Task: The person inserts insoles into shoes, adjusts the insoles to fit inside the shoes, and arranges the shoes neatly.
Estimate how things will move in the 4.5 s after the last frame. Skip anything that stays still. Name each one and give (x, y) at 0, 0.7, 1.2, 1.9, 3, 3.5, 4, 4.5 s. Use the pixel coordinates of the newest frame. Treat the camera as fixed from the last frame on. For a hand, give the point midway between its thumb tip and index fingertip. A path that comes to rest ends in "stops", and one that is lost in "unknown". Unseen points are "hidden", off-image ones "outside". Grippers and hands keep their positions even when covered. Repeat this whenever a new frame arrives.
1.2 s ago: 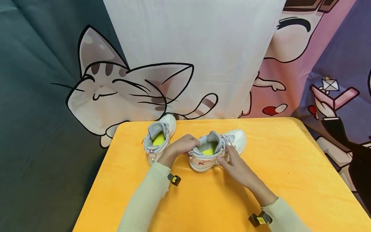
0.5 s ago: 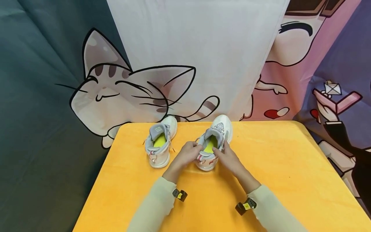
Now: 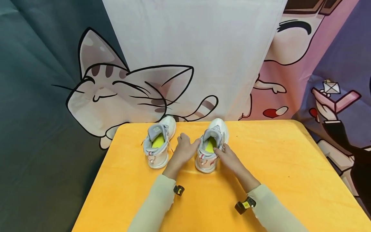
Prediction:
white sneaker with yellow insole: (211, 145) (207, 143) (205, 140) stops
white sneaker with yellow insole: (159, 142) (159, 142) (159, 142) (160, 138) (164, 141) (180, 140) (183, 140) (184, 141)
left hand: (196, 141) (201, 142) (200, 141) (165, 133) (153, 141) (170, 141) (175, 141) (175, 141)
right hand: (217, 145) (212, 140) (212, 138) (217, 136) (210, 140) (211, 141) (211, 140) (210, 138)

